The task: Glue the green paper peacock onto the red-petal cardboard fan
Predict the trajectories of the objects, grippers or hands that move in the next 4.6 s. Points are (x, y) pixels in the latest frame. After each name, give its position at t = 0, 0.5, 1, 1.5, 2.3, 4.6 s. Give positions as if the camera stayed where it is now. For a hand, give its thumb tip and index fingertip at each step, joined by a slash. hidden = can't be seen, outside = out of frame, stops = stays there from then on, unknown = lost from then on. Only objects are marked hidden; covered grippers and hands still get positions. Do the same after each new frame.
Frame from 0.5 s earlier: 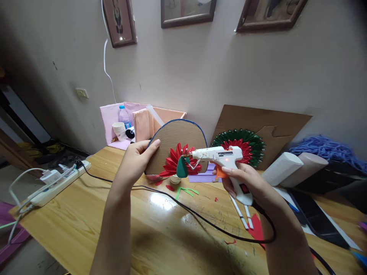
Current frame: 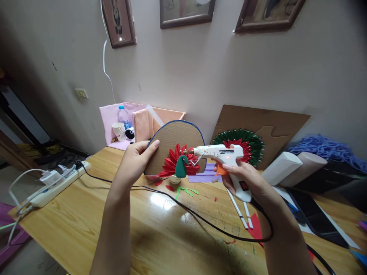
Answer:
white hot glue gun: (227, 159) (229, 160) (228, 160) (229, 160) (235, 155) (243, 154)
left hand: (160, 142)/(159, 154) (163, 144)/(157, 158) (165, 144)/(157, 159) (164, 144)/(156, 159) (159, 142)/(156, 155) (153, 140)/(155, 149)
right hand: (220, 164)/(233, 191) (219, 167)/(228, 186) (217, 167)/(227, 186) (219, 167)/(227, 185) (227, 161)/(238, 187) (234, 159)/(234, 169)

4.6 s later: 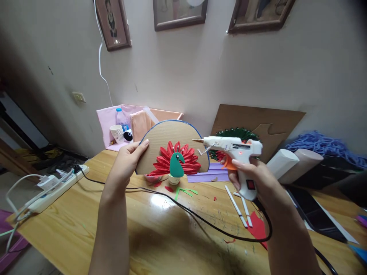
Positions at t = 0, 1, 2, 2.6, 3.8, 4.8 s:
cardboard fan with red petals and green peacock: (172, 149) (172, 151) (165, 142) (164, 140) (167, 135) (168, 134)
white hot glue gun: (239, 153) (265, 143) (220, 161) (236, 151) (203, 166) (195, 172)
left hand: (150, 142)/(153, 150) (152, 143)/(152, 153) (141, 138)/(143, 148) (141, 137)/(144, 144) (146, 135)/(149, 145) (147, 135)/(147, 149)
right hand: (230, 158)/(231, 168) (263, 148)/(256, 155) (212, 168)/(210, 176) (232, 159)/(221, 162) (193, 178)/(204, 196) (186, 184)/(187, 189)

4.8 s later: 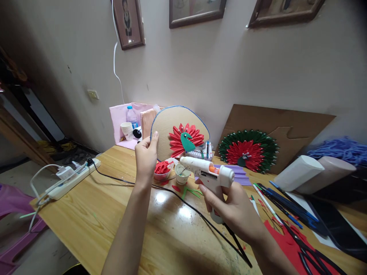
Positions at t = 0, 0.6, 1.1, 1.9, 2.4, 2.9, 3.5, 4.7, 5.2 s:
cardboard fan with red petals and green peacock: (179, 133) (176, 132) (177, 134) (178, 134) (175, 134) (177, 136) (182, 134) (140, 124) (75, 135)
white hot glue gun: (208, 173) (220, 167) (225, 164) (215, 168) (220, 165) (233, 159) (268, 150) (228, 165) hidden
left hand: (159, 133)/(158, 147) (155, 132)/(158, 141) (156, 133)/(159, 139) (157, 133)/(161, 139) (155, 133)/(158, 138) (157, 133)/(160, 140) (161, 135)/(164, 140) (104, 131)/(114, 136) (10, 147)/(32, 159)
right hand: (199, 185)/(198, 190) (210, 178)/(222, 196) (213, 172)/(222, 193) (205, 179)/(214, 199) (209, 176)/(220, 194) (222, 166)/(232, 189) (254, 154)/(257, 174) (221, 168)/(210, 174) unknown

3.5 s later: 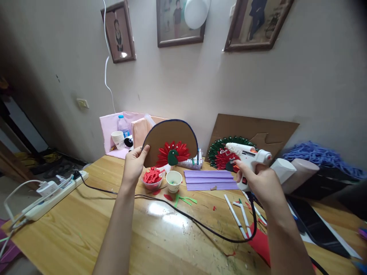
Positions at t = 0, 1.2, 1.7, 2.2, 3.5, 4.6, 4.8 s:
cardboard fan with red petals and green peacock: (171, 144) (130, 136) (63, 150) (128, 169) (225, 241) stops
white hot glue gun: (247, 157) (213, 172) hidden hidden (128, 193) stops
left hand: (151, 146)/(154, 150) (93, 145)/(103, 149) outside/(13, 177) (88, 173)/(101, 171) (203, 217)/(202, 216) stops
right hand: (235, 161)/(239, 179) (204, 176)/(196, 182) unknown

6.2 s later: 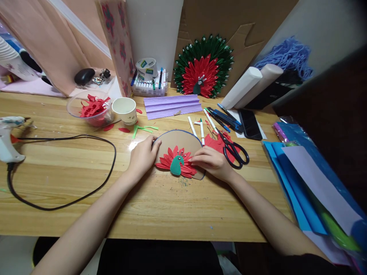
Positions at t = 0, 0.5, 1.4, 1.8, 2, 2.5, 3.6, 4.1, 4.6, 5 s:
cardboard fan with red petals and green peacock: (179, 154) (179, 155) (179, 155) (179, 155) (179, 155) (179, 154) (179, 152) (179, 136) (225, 110) (211, 110)
left hand: (160, 141)/(160, 142) (160, 141)/(160, 141) (160, 141)/(160, 142) (160, 141)/(160, 142) (160, 141)/(160, 142) (160, 141)/(159, 142) (158, 140)/(158, 141) (151, 131)/(152, 133) (152, 134)/(155, 143) (164, 142)/(163, 143)
right hand: (195, 163)/(189, 163) (194, 165)/(188, 164) (192, 165)/(187, 166) (190, 165)/(188, 166) (191, 166)/(186, 164) (189, 164)/(188, 165) (198, 157)/(196, 158) (207, 141)/(203, 145) (252, 125)/(243, 129) (229, 131)/(227, 129)

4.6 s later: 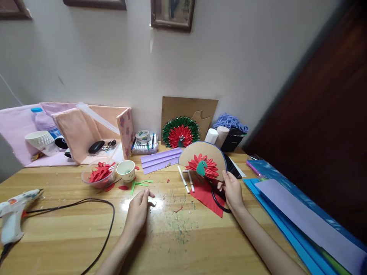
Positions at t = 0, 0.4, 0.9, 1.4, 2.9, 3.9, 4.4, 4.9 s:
cardboard fan with red petals and green peacock: (202, 161) (193, 162) (159, 170) (158, 171) (168, 186) (162, 189) (165, 190) (165, 190)
black scissors: (218, 199) (218, 199) (218, 199) (218, 199) (218, 199) (218, 190) (233, 176) (233, 182)
red paper sheet: (206, 196) (206, 196) (206, 196) (206, 196) (206, 196) (206, 196) (215, 194) (218, 193)
left hand: (151, 189)/(153, 197) (160, 195)/(160, 196) (143, 184)/(142, 189) (141, 184)/(142, 184) (151, 187)/(151, 187) (143, 187)/(140, 185) (209, 208)/(211, 205) (203, 195)/(204, 196)
right hand: (223, 171)/(221, 174) (208, 178)/(209, 175) (193, 195)/(185, 193) (191, 199)/(186, 192) (190, 197)/(192, 197) (225, 201)/(225, 194) (223, 182)/(228, 184) (224, 186)/(229, 185)

